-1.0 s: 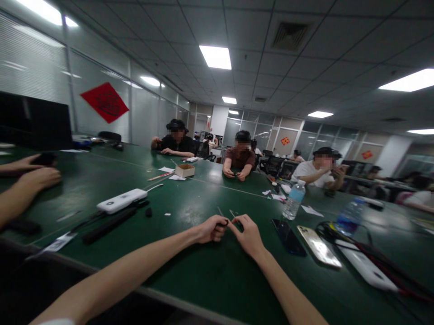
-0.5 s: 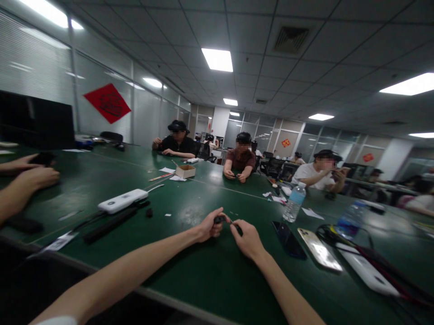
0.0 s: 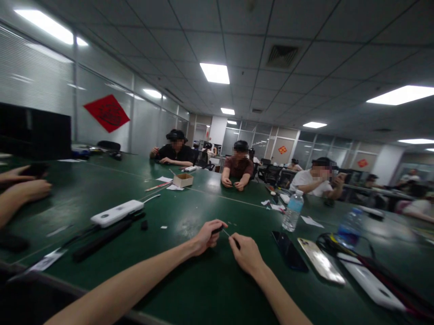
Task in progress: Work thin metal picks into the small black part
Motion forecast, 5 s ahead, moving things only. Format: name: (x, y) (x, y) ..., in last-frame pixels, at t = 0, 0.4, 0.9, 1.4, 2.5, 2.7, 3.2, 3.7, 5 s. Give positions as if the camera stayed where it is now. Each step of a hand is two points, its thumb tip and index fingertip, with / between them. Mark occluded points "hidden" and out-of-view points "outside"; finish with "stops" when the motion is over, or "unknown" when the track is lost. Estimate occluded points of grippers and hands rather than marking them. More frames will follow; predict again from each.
oblong black plastic part: (217, 230) (217, 230) (221, 232) (220, 232) (218, 230) (217, 231) (218, 234) (218, 240) (217, 235)
left hand: (221, 224)/(227, 227) (222, 224)/(225, 230) (226, 227)/(228, 231) (224, 227)/(225, 233) (220, 224)/(223, 230) (220, 225)/(224, 229) (221, 227)/(225, 233) (224, 236)/(228, 245) (221, 231)/(224, 238)
right hand: (233, 238)/(232, 244) (233, 239)/(232, 246) (234, 239)/(236, 245) (233, 240)/(236, 247) (232, 239)/(231, 247) (233, 239)/(232, 246) (231, 242)/(231, 250) (235, 247)/(238, 254) (230, 244)/(233, 250)

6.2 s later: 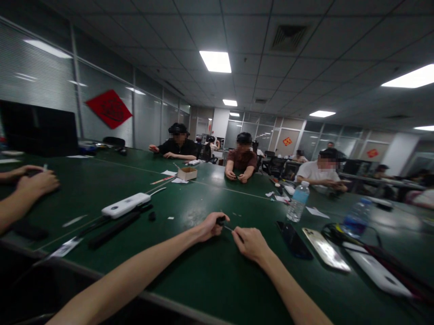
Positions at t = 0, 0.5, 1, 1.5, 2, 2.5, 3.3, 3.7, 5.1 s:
thin metal pick with black handle: (235, 232) (245, 230) (245, 237) (238, 231) (234, 233) (234, 233) (232, 231) (231, 231) (239, 222)
oblong black plastic part: (220, 220) (221, 219) (220, 219) (222, 224) (223, 228) (222, 229) (222, 228) (223, 227) (224, 224)
small black cap piece: hidden (237, 246) (242, 243) (229, 226) hidden hidden hidden hidden (235, 223)
left hand: (224, 216)/(228, 220) (225, 216)/(228, 219) (223, 216)/(228, 219) (226, 214)/(230, 224) (229, 216)/(228, 230) (228, 215)/(226, 233) (225, 213)/(226, 232) (223, 212)/(226, 231) (221, 211)/(229, 224)
right hand: (235, 234)/(237, 238) (242, 233)/(244, 236) (243, 250)/(243, 243) (235, 232)/(231, 225) (232, 233)/(228, 226) (232, 233)/(227, 227) (232, 232)/(227, 223) (233, 233)/(227, 223) (236, 224)/(236, 219)

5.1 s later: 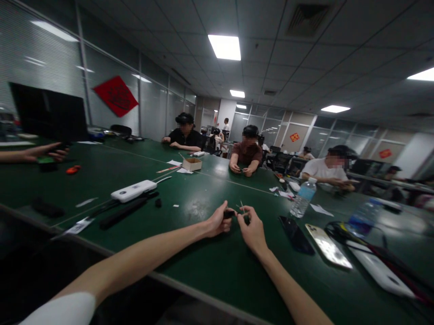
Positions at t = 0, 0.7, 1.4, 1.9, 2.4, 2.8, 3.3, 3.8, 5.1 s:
thin metal pick with black handle: (244, 213) (243, 214) (242, 214) (244, 213) (244, 214) (244, 215) (251, 214) (245, 223) (238, 226)
oblong black plastic part: (229, 214) (230, 217) (230, 217) (232, 219) (234, 221) (235, 221) (229, 213) (225, 209) (225, 218)
left hand: (226, 202)/(234, 214) (231, 205)/(237, 217) (232, 205)/(236, 220) (236, 208)/(240, 222) (238, 210)/(241, 223) (239, 211)/(237, 224) (231, 205)/(236, 215) (228, 202)/(235, 211) (231, 212)/(235, 218)
right hand: (241, 215)/(241, 210) (238, 215)/(236, 217) (236, 218)/(235, 216) (235, 220)/(239, 218) (236, 221)/(240, 218) (236, 221)/(240, 219) (248, 216)/(248, 216) (242, 223)/(239, 222) (240, 224)/(241, 230)

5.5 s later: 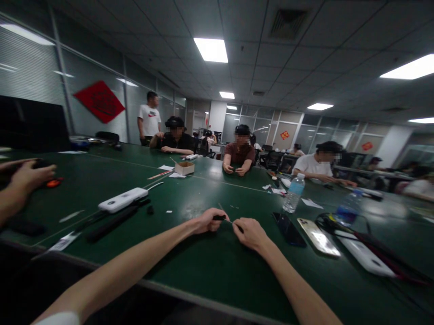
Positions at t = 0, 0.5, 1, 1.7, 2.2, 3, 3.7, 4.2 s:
thin metal pick with black handle: (237, 226) (233, 221) (235, 220) (231, 221) (235, 223) (237, 221) (232, 226) (249, 211)
oblong black plastic part: (218, 218) (219, 212) (219, 211) (220, 214) (220, 218) (221, 214) (218, 213) (214, 207)
left hand: (224, 213)/(228, 220) (223, 209)/(228, 213) (222, 209)/(228, 210) (223, 211)/(226, 214) (225, 214)/(229, 220) (225, 214)/(229, 220) (222, 208)/(226, 210) (217, 202)/(221, 205)
right hand: (235, 225)/(236, 229) (232, 221)/(234, 224) (234, 219)/(235, 225) (231, 222)/(232, 227) (236, 226)/(237, 230) (237, 227)/(236, 230) (232, 226)/(231, 228) (248, 214)/(248, 215)

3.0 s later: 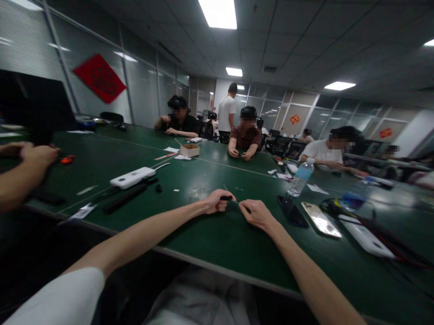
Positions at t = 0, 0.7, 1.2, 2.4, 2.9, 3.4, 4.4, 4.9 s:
thin metal pick with black handle: (242, 205) (236, 209) (254, 196) (238, 204) (237, 204) (236, 204) (240, 197) (238, 199)
oblong black plastic part: (226, 198) (223, 197) (219, 191) (225, 199) (225, 201) stops
small black cap piece: hidden hidden (240, 204) (232, 200) (231, 200) (231, 201) hidden hidden
left hand: (230, 198)/(234, 204) (227, 192)/(231, 195) (222, 187)/(226, 190) (227, 188)/(231, 201) (229, 190)/(228, 204) (229, 190)/(228, 205) (231, 192)/(234, 203) (232, 192)/(233, 204)
right hand: (241, 210)/(240, 213) (237, 210)/(236, 211) (252, 199)/(252, 200) (235, 205)/(232, 200) (234, 206)/(230, 200) (235, 205)/(231, 199) (236, 200)/(235, 201) (233, 205)/(234, 201)

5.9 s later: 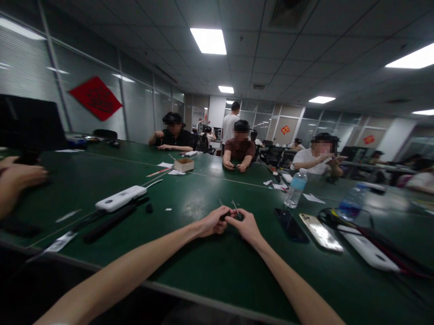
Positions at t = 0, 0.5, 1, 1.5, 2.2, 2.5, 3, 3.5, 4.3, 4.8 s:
left hand: (228, 208)/(232, 216) (229, 209)/(232, 215) (230, 217)/(231, 214) (230, 217)/(229, 213) (231, 218)/(228, 218) (230, 218)/(230, 215) (228, 220)/(229, 217) stops

